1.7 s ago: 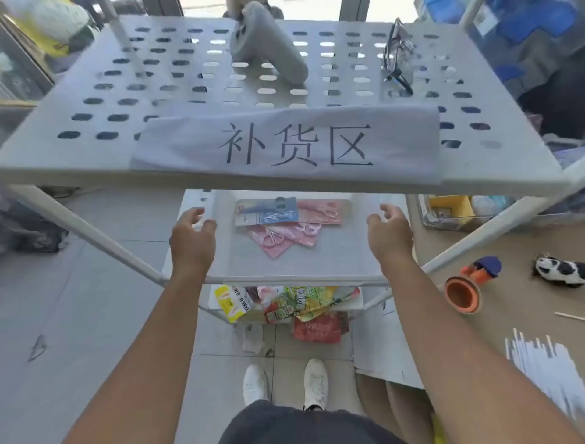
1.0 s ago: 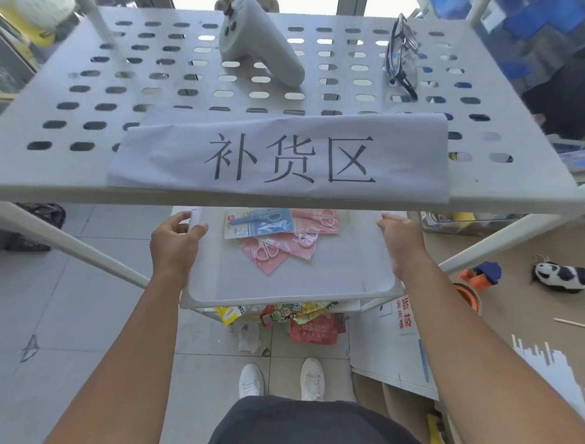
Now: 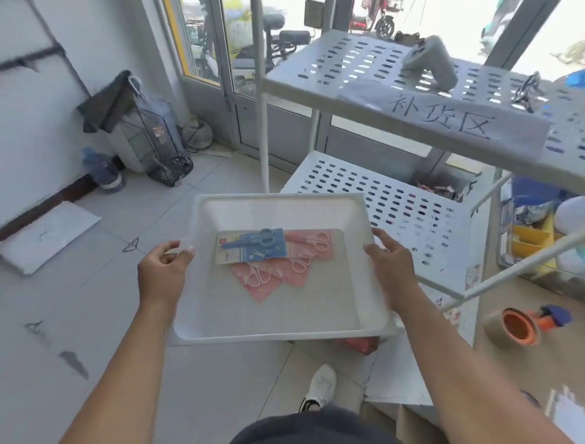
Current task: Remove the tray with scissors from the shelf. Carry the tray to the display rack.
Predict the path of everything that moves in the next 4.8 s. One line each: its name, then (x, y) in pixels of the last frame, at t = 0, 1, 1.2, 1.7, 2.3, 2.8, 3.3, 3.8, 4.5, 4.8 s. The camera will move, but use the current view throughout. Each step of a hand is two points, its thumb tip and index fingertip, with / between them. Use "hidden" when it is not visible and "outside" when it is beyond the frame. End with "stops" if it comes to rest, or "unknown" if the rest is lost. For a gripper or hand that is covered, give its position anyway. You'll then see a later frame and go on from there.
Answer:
white plastic tray: (282, 267) outside outside outside outside hidden hidden outside outside outside
blue scissors package: (250, 246) outside outside outside hidden hidden hidden outside outside outside
pink scissors package: (300, 244) outside outside outside outside outside outside outside outside outside
pink scissors package: (287, 268) outside outside outside outside outside outside outside outside outside
pink scissors package: (256, 279) outside outside outside outside hidden outside outside outside outside
left hand: (192, 247)/(183, 243) outside outside unknown
right hand: (367, 248)/(362, 231) outside outside outside outside outside outside outside outside outside

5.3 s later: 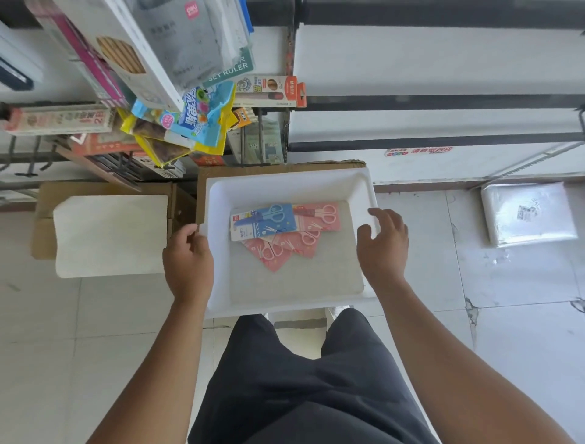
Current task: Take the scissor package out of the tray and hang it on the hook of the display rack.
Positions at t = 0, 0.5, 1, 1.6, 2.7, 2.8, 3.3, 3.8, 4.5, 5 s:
blue scissors package: (263, 222) (263, 222) (270, 223) (263, 208) (263, 214) (278, 213) (410, 294) (335, 241) hidden hidden
pink scissors package: (309, 218) (309, 218) (309, 218) (305, 215) (388, 219) (405, 222) (507, 275) (496, 176) hidden hidden
left hand: (197, 236)/(198, 224) (252, 215)/(251, 209) (278, 227)/(263, 207) (262, 199)/(251, 199) (256, 203)/(254, 185) (273, 204)/(268, 180) (426, 304)/(403, 277) (264, 278)/(256, 262) unknown
right hand: (367, 227)/(369, 211) (317, 235)/(312, 230) (319, 226)/(321, 224) (312, 216)/(315, 223) (424, 166)/(416, 163) (446, 169)/(446, 169) outside/(576, 206) (560, 231)/(514, 207) unknown

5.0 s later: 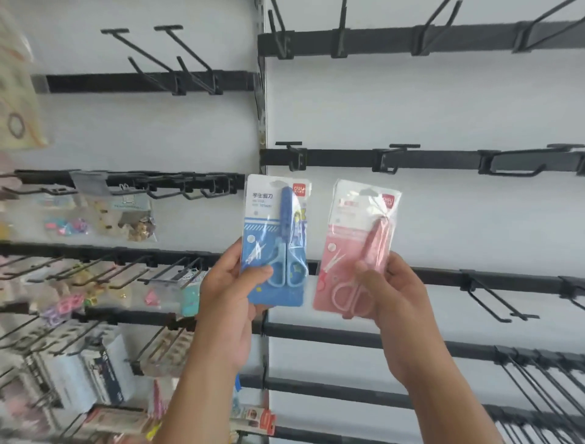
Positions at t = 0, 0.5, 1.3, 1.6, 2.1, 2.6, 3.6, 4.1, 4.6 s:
blue scissors package: (276, 240) (290, 212) (293, 214) (289, 213) (292, 214) (285, 209) (284, 231) stops
pink scissors package: (357, 249) (366, 232) (387, 215) (391, 215) (385, 220) (377, 224) stops
left hand: (280, 276)/(274, 236) (282, 221)/(284, 209) (287, 222)/(289, 219) (282, 225)/(287, 226) (287, 227)/(292, 226) (275, 246)/(268, 238) outside outside outside
right hand: (356, 267)/(350, 257) (370, 237)/(360, 238) (394, 220)/(383, 223) (398, 220)/(387, 223) (393, 223)/(385, 229) (394, 252)/(413, 226) outside outside outside

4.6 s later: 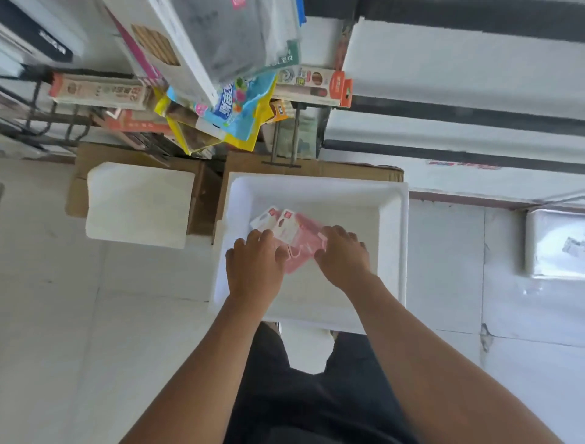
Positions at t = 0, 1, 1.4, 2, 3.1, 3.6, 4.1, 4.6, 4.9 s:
pink scissors package: (302, 233) (320, 251) (316, 256) (340, 225) hidden hidden hidden hidden hidden
pink scissors package: (274, 236) (277, 237) (276, 235) (286, 237) hidden hidden hidden hidden hidden
left hand: (284, 246)/(271, 239) (282, 245)/(270, 241) (290, 236)/(265, 237) (292, 231)/(283, 229) unknown
right hand: (320, 249)/(323, 233) (338, 245)/(343, 238) (331, 270)/(344, 252) (342, 241)/(349, 228) unknown

